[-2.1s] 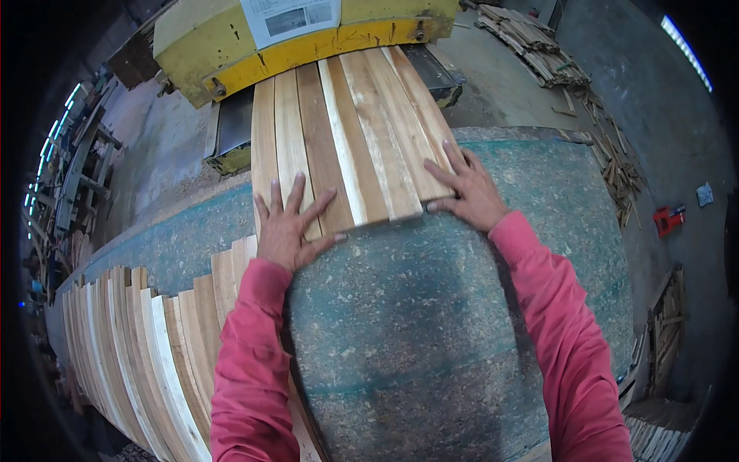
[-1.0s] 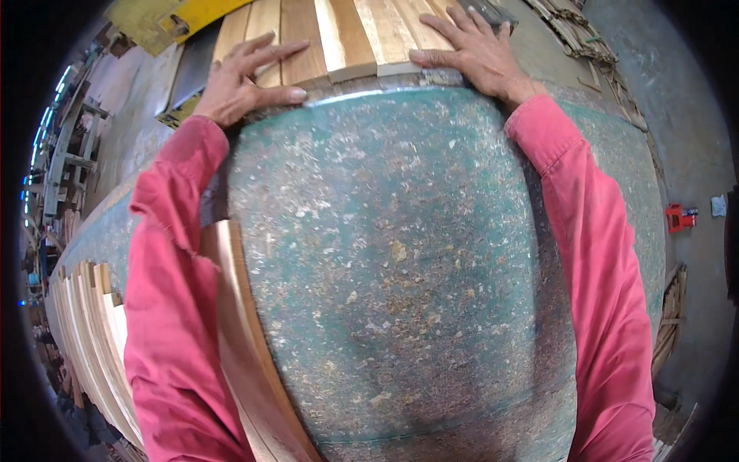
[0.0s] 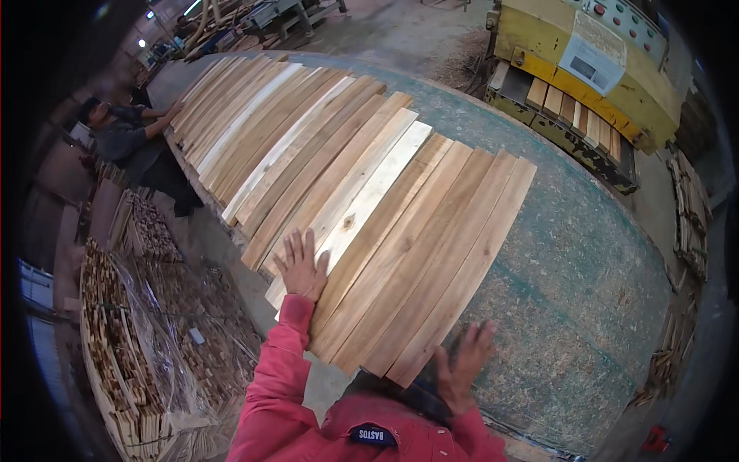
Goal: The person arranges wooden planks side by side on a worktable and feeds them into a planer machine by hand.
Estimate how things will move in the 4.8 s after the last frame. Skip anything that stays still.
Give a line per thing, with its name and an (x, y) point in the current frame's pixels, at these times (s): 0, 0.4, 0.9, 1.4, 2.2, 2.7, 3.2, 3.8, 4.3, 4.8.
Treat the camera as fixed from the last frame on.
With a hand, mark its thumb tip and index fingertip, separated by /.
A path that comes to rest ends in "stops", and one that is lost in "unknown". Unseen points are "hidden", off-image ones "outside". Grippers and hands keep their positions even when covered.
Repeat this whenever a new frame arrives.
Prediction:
second bunch of wooden planks: (398, 243) (413, 244) (418, 246) (471, 244) (494, 233) (491, 236) (513, 193) (539, 130) (520, 70) (520, 70)
third bunch of wooden planks: (294, 150) (294, 150) (294, 150) (294, 150) (294, 150) (294, 150) (294, 150) (294, 150) (294, 150) (277, 139)
left hand: (326, 254)/(306, 231) (377, 272)/(343, 241) (328, 245)/(320, 233) (389, 223)/(380, 207) (416, 342)/(439, 307) (372, 329)/(389, 263) (434, 258)/(444, 194) (494, 132)/(498, 117) (502, 148)/(508, 126) (240, 199)/(223, 182)
right hand: (441, 350)/(479, 324) (433, 351)/(472, 324) (446, 354)/(484, 335) (494, 341)/(530, 326) (439, 356)/(462, 332) (462, 382)/(517, 372) (527, 308)/(567, 299) (571, 169)/(590, 168) (549, 175)/(576, 165) (443, 306)/(445, 309)

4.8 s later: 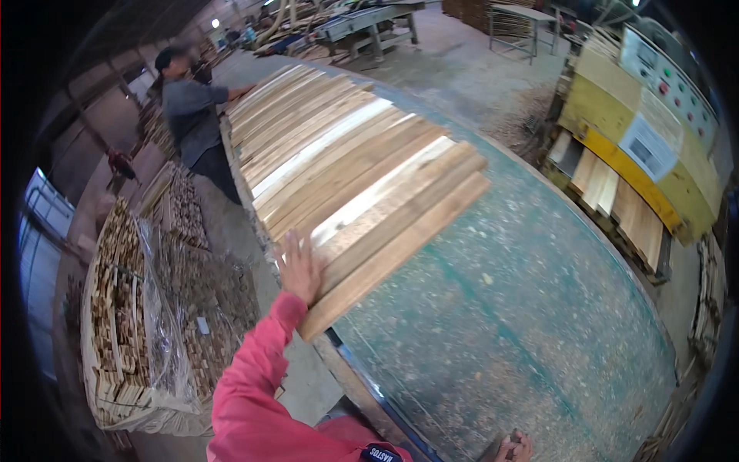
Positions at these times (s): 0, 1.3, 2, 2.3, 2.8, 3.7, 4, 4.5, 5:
third bunch of wooden planks: (375, 208) (394, 235) (391, 238) (396, 237) (393, 219) (416, 201) (435, 207) (471, 154) (533, 134)
left hand: (319, 259)/(306, 233) (301, 209)/(296, 195) (289, 190)/(289, 185) (308, 191)/(303, 193) (328, 207)/(324, 203) (318, 319)/(351, 266) (297, 275)/(322, 211) (345, 239)/(367, 172) (483, 158)/(485, 145)
right hand: (505, 439)/(505, 441) (376, 304)/(419, 303) (353, 351)/(412, 349) (327, 349)/(380, 351) (300, 347)/(365, 353) (317, 397)/(402, 386) (313, 388)/(411, 397) (392, 339)/(490, 322) (571, 196)/(592, 194)

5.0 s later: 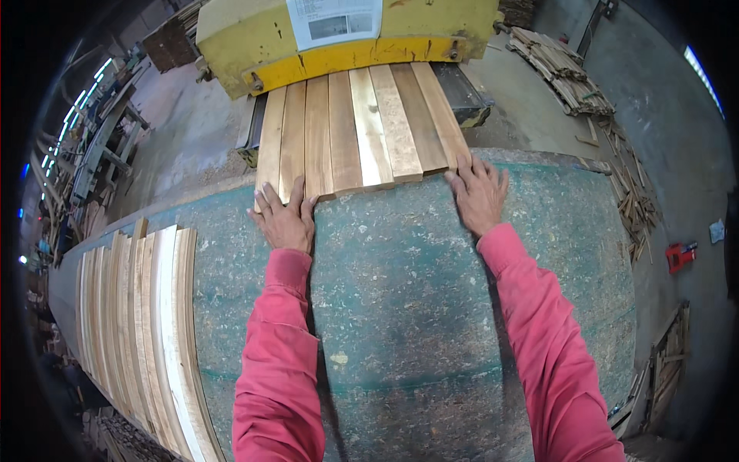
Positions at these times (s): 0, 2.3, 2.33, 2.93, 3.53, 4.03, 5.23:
third bunch of wooden planks: (358, 129) (266, 92) (266, 92) (266, 92) hidden hidden hidden
bunch of five wooden planks: (165, 341) (193, 348) (200, 340) (303, 345) (293, 356) (295, 367) (294, 355)
left hand: (312, 197)/(298, 176) (182, 355)/(162, 356) (188, 356)/(166, 356) (242, 364)/(217, 350) (172, 368)/(164, 360) (266, 428)/(241, 412) (242, 403)/(233, 395)
right hand: (449, 178)/(463, 156) (234, 447)/(235, 422) (240, 440)/(241, 416) (370, 429)/(382, 405) (448, 430)/(482, 411) (402, 445)/(442, 422) (320, 434)/(382, 411)

